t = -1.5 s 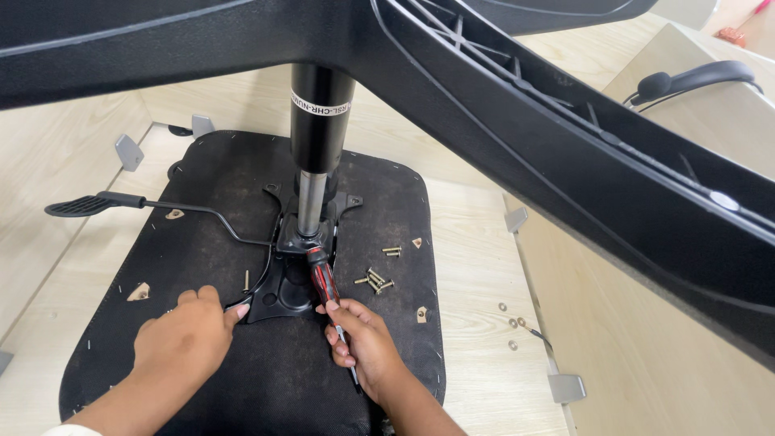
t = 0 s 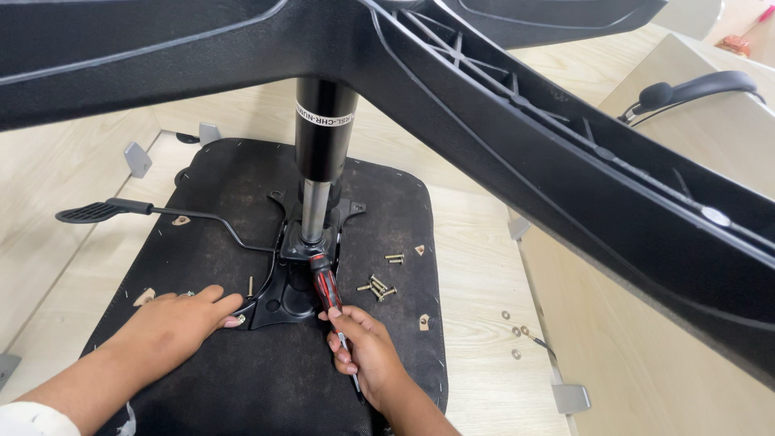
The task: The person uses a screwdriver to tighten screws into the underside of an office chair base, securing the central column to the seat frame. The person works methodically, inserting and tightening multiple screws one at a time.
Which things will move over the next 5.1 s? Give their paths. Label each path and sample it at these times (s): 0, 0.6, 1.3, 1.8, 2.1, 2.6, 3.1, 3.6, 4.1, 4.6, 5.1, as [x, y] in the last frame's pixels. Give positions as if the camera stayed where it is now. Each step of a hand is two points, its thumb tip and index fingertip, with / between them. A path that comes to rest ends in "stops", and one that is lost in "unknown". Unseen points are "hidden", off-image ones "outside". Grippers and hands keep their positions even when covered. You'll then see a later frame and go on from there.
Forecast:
left hand: [227, 324]/[236, 303] [247, 320]/[228, 309] [244, 326]/[226, 315] [247, 321]/[228, 312] [240, 325]/[224, 316] [244, 318]/[224, 328] [235, 338]/[239, 321] [243, 323]/[227, 321] [227, 336]/[231, 313] [244, 319]/[218, 314] [244, 319]/[230, 309]

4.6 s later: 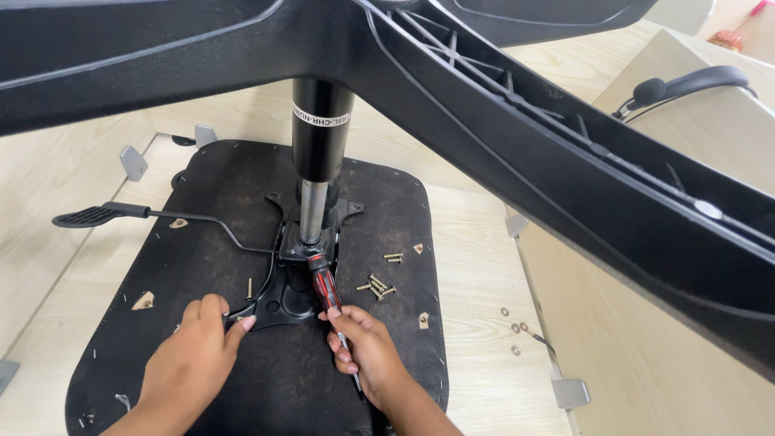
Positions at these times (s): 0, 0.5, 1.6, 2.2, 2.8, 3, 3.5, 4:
left hand: [245, 320]/[218, 316] [245, 320]/[230, 310] [234, 332]/[229, 325] [239, 338]/[243, 332] [207, 340]/[240, 319] [231, 332]/[246, 319] [250, 317]/[232, 317] [248, 321]/[224, 317]

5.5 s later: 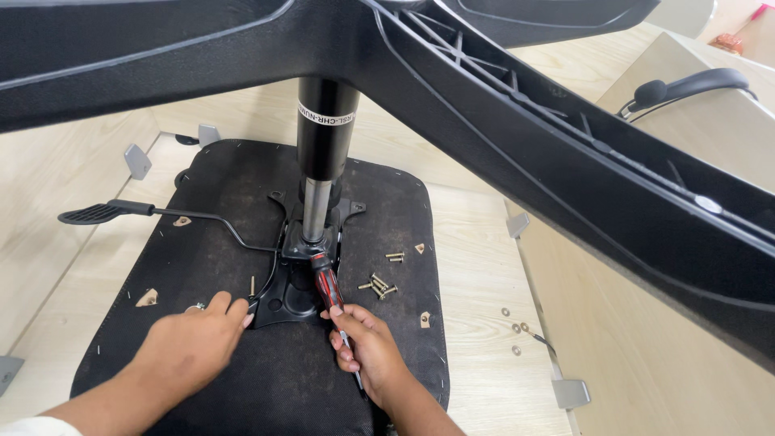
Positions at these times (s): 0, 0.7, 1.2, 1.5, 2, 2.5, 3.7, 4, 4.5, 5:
left hand: [245, 322]/[235, 318] [250, 321]/[226, 325] [250, 318]/[225, 323] [248, 319]/[225, 325] [232, 333]/[237, 313] [234, 346]/[244, 325] [248, 321]/[231, 303] [250, 322]/[247, 306] [246, 326]/[253, 295] [254, 328]/[253, 299]

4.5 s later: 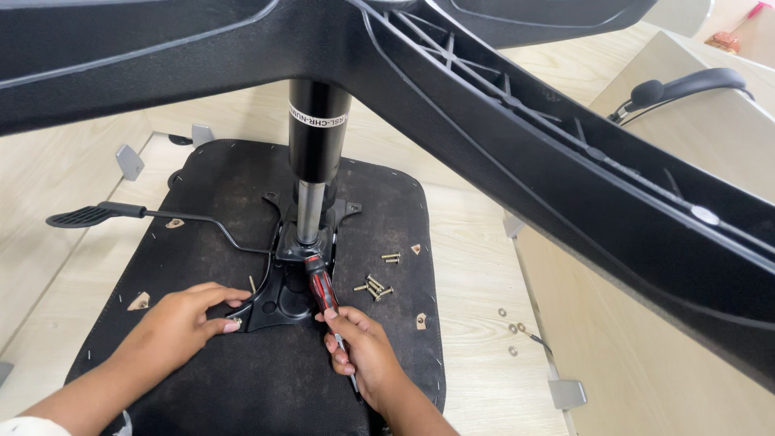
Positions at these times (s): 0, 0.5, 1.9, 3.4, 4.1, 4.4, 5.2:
red and black screwdriver: [328, 305] [328, 304] [328, 305] [328, 305] [236, 282] [221, 280] [256, 269]
left hand: [239, 328]/[247, 296] [247, 329]/[246, 300] [248, 329]/[251, 296] [242, 318]/[236, 304] [231, 330]/[224, 314] [221, 329]/[216, 317] [229, 325]/[216, 315]
right hand: [330, 309]/[319, 320] [330, 309]/[319, 320] [329, 309]/[318, 319] [324, 309]/[311, 316] [219, 310]/[229, 285] [202, 309]/[218, 278] [228, 294]/[241, 277]

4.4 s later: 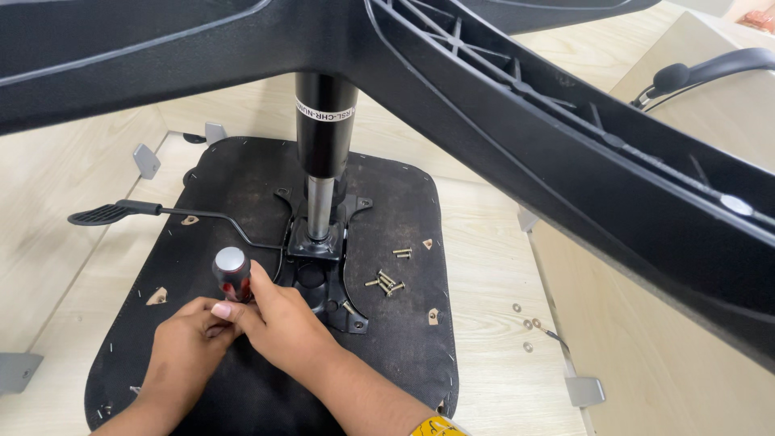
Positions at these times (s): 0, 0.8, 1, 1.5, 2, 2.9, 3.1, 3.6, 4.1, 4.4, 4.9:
red and black screwdriver: [235, 277] [269, 267] [272, 264] [256, 269] [237, 285] [226, 278] [228, 272] [221, 267] [228, 264] [223, 266] [213, 274]
left hand: [237, 326]/[232, 314] [245, 322]/[232, 312] [241, 326]/[233, 309] [240, 327]/[237, 302] [242, 313]/[240, 305] [240, 321]/[230, 313] [240, 321]/[231, 315] [239, 323]/[233, 308] [236, 309]/[239, 305] [239, 312]/[242, 307] [236, 317]/[235, 324]
right hand: [217, 306]/[232, 276] [243, 291]/[255, 275] [246, 291]/[257, 275] [233, 300]/[247, 273] [207, 322]/[237, 292] [214, 307]/[233, 268] [213, 304]/[239, 272] [214, 298]/[229, 257] [214, 298]/[228, 253] [216, 298]/[232, 266] [210, 308]/[220, 269]

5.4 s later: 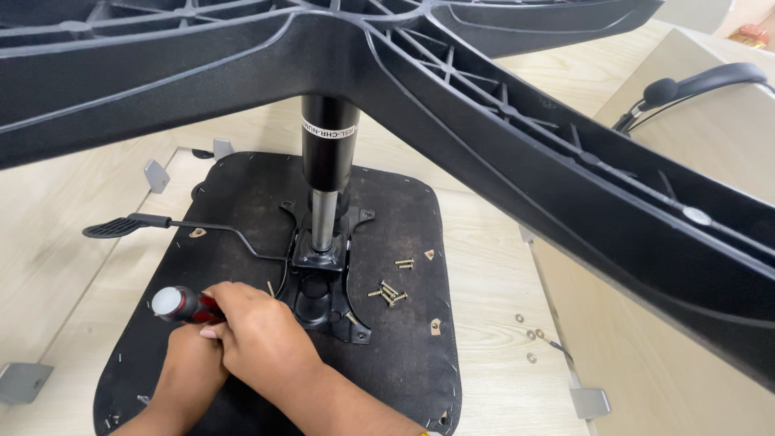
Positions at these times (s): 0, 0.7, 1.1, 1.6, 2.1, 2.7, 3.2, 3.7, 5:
red and black screwdriver: [191, 306] [210, 290] [248, 276] [204, 286] [198, 289] [213, 277] [226, 275] [220, 281] [221, 274]
left hand: [228, 338]/[231, 343] [236, 326]/[240, 335] [247, 322]/[246, 324] [236, 329]/[233, 328] [221, 323]/[224, 329] [231, 319]/[232, 330] [244, 318]/[237, 327] [239, 320]/[237, 333] [243, 317]/[250, 320]
right hand: [206, 325]/[211, 297] [217, 308]/[230, 290] [226, 297]/[263, 284] [213, 314]/[217, 284] [210, 312]/[217, 287] [215, 305]/[235, 283] [220, 306]/[236, 281] [219, 305]/[237, 273] [222, 313]/[237, 293]

